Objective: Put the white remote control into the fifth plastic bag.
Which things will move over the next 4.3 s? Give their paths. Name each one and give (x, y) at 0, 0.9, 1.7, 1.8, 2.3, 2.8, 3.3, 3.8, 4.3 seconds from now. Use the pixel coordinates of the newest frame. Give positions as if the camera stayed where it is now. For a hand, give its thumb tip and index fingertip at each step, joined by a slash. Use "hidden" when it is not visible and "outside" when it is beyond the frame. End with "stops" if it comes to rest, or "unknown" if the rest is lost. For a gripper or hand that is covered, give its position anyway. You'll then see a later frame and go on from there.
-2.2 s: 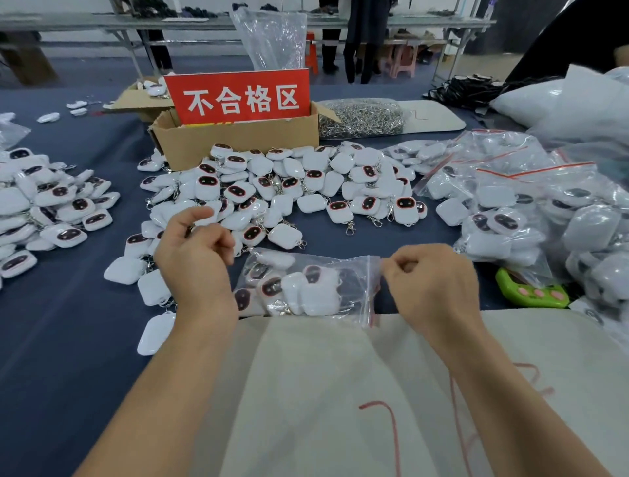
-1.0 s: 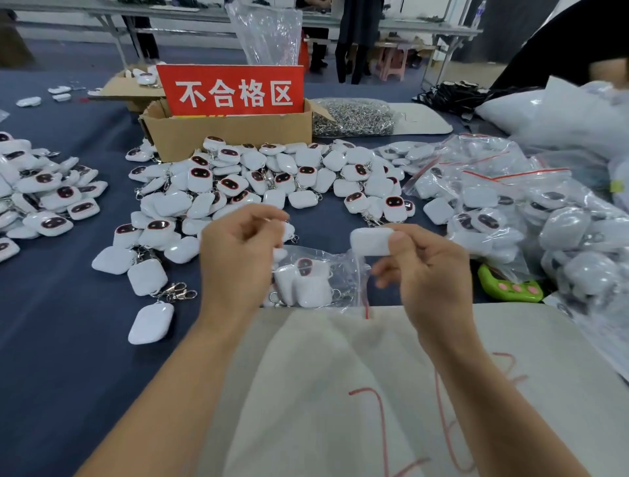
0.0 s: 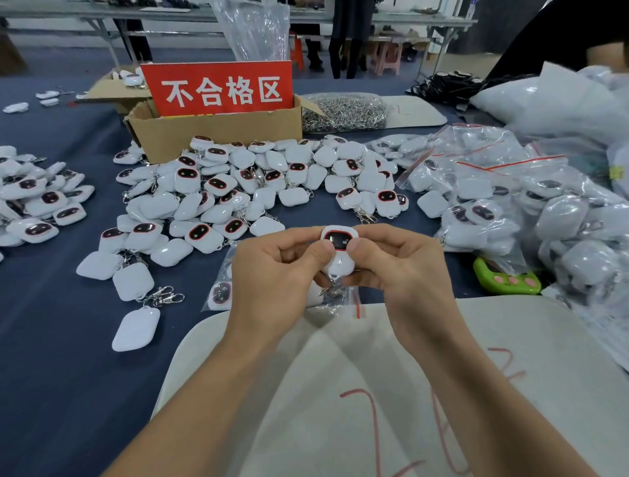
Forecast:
clear zip bag of white remotes: (314, 293) (314, 293) (314, 293) (314, 293) (314, 293) (314, 293) (268, 270) (237, 279) (205, 283)
white keychain remote: (338, 250) (330, 259) (345, 251) (344, 253) (344, 246) (342, 246) (375, 256) hidden hidden
left hand: (327, 241)/(340, 229) (327, 240)/(334, 240) (335, 255)/(336, 227) (336, 257)/(330, 231) (320, 267)/(334, 222) (347, 254)/(345, 233) (368, 286)/(334, 288) (316, 236)/(316, 247) (280, 219)/(283, 233)
right hand: (347, 243)/(339, 240) (340, 254)/(328, 246) (342, 258)/(335, 239) (349, 258)/(345, 241) (346, 250)/(343, 233) (353, 246)/(344, 240) (386, 243)/(387, 253) (313, 267)/(298, 285) (378, 252)/(377, 237)

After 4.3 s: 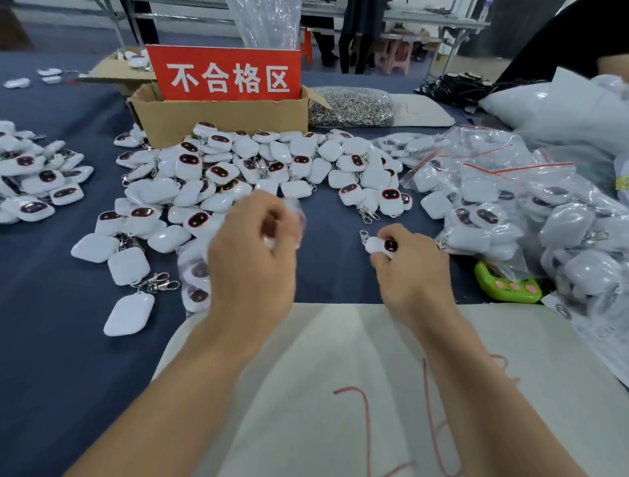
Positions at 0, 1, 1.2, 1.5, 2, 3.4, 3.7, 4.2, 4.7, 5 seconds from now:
clear zip bag of white remotes: (201, 270) (234, 263) (234, 263) (234, 263) (234, 263) (234, 263) (234, 263) (224, 264) (227, 260) (236, 248)
white keychain remote: (383, 247) (352, 247) (353, 252) (352, 254) (354, 259) (341, 238) (347, 241) (366, 235) hidden hidden
left hand: (282, 211)/(285, 224) (339, 246)/(340, 210) (344, 254)/(347, 220) (342, 256)/(346, 225) (348, 268)/(364, 224) (344, 248)/(350, 229) (330, 248)/(344, 217) (310, 258)/(305, 218) (313, 239)/(336, 194) (294, 227)/(306, 184)
right hand: (378, 250)/(379, 235) (355, 241)/(342, 234) (359, 250)/(338, 237) (355, 247)/(339, 239) (353, 254)/(342, 249) (349, 236)/(354, 239) (341, 242)/(338, 236) (363, 245)/(377, 231) (311, 274)/(300, 284) (312, 249)/(304, 253)

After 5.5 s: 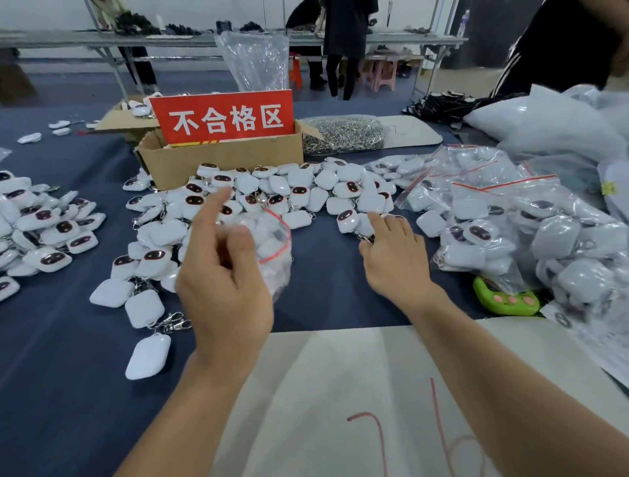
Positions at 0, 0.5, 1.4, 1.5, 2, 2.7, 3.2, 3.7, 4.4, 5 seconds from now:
clear zip bag of white remotes: (263, 251) (261, 300) (256, 304) stops
white keychain remote: (387, 218) (378, 272) (357, 262) (352, 265) (355, 269) (360, 273) (358, 271) (364, 274) stops
left hand: (226, 225)/(223, 189) (345, 273)/(341, 251) (341, 262)/(341, 231) (334, 260)/(336, 231) (339, 265)/(350, 241) (338, 269)/(353, 243) (340, 265)/(351, 240) (343, 271)/(357, 245) (347, 271)/(353, 243) (347, 274)/(360, 244)
right hand: (370, 245)/(375, 214) (369, 268)/(364, 265) (358, 251)/(337, 247) (353, 255)/(331, 247) (354, 266)/(333, 260) (353, 274)/(339, 266) (351, 282)/(336, 265) (358, 274)/(341, 274) (359, 291)/(340, 274) (376, 292)/(343, 285)

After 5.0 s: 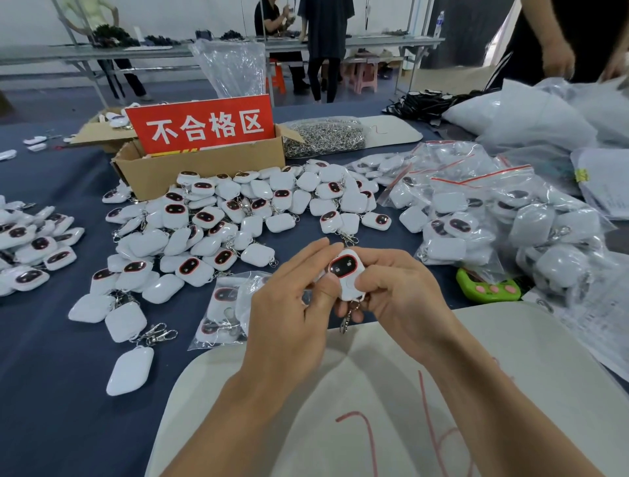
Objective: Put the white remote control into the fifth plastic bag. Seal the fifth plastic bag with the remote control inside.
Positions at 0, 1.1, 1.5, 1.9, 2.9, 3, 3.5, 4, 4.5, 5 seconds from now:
clear zip bag of white remotes: (234, 309) (234, 309) (234, 309) (227, 308) (312, 283) (317, 281) (310, 280) (323, 283) (326, 282) (330, 289)
left hand: (328, 273)/(340, 243) (326, 285)/(325, 256) (324, 284)/(328, 263) (317, 288)/(324, 254) (341, 281)/(313, 207) (329, 281)/(311, 212) (294, 246)/(285, 230) (289, 244)/(285, 236) (281, 248)/(281, 253) (286, 264)/(283, 258)
right hand: (358, 290)/(326, 285) (345, 279)/(344, 253) (350, 280)/(340, 261) (354, 278)/(350, 269) (337, 270)/(352, 255) (343, 262)/(362, 245) (360, 256)/(365, 248) (360, 249)/(353, 241) (374, 244)/(370, 250) (366, 249)/(366, 254)

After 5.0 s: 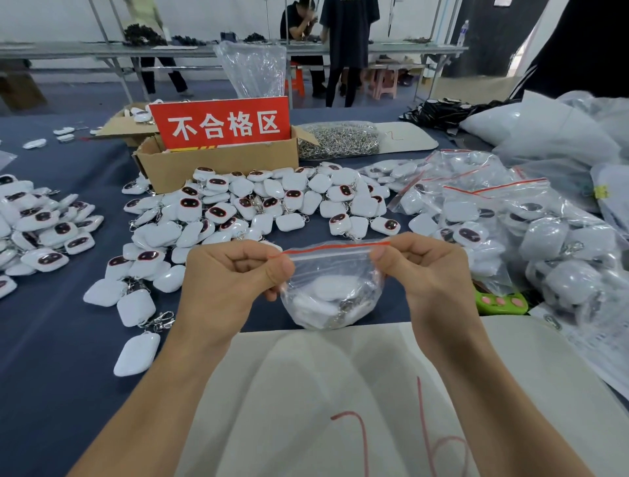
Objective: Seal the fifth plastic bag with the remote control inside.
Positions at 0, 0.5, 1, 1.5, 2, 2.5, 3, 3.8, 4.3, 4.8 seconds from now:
clear zip bag of white remotes: (331, 285) (327, 289) (330, 289) (333, 296) (332, 301) (334, 306) (334, 301) (332, 306) (331, 303) (338, 295)
left hand: (291, 261)/(289, 255) (287, 261)/(286, 259) (291, 259)/(295, 259) (322, 273)/(319, 266) (325, 276)/(326, 270) (334, 279)/(333, 278) (324, 282)/(324, 274) (329, 283)/(332, 282) (326, 282)/(322, 291) (317, 271)/(317, 275)
right hand: (371, 252)/(371, 256) (365, 261)/(366, 264) (368, 259)/(366, 259) (346, 273)/(351, 273) (336, 280)/(344, 282) (330, 281)/(339, 286) (343, 278)/(345, 279) (338, 283)/(338, 286) (338, 280)/(339, 281) (352, 270)/(357, 271)

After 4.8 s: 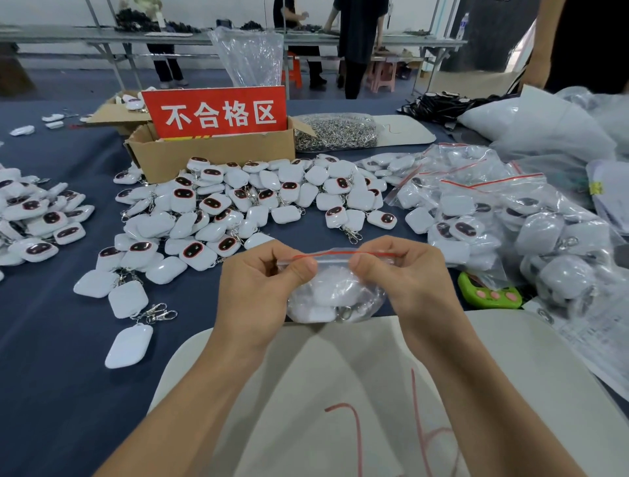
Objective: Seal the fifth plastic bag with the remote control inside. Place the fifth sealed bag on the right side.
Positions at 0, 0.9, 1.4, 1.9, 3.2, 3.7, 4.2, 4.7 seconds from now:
clear zip bag of white remotes: (333, 288) (328, 281) (334, 283) (472, 205) (476, 216) (463, 219) (477, 224) (477, 224)
empty clear zip bag: hidden hidden hidden hidden hidden hidden (310, 168) (323, 256)
left hand: (313, 264)/(312, 267) (291, 244)/(305, 253) (319, 263)/(319, 257) (481, 197)/(471, 200) (460, 193)/(448, 220) (428, 203)/(437, 170) (295, 134)/(283, 113) (328, 268)/(348, 238)
right hand: (348, 263)/(353, 264) (358, 255)/(363, 279) (336, 313)/(321, 257) (488, 169)/(470, 179) (507, 190)/(499, 179) (468, 200)/(485, 184) (413, 214)/(401, 196) (334, 265)/(324, 258)

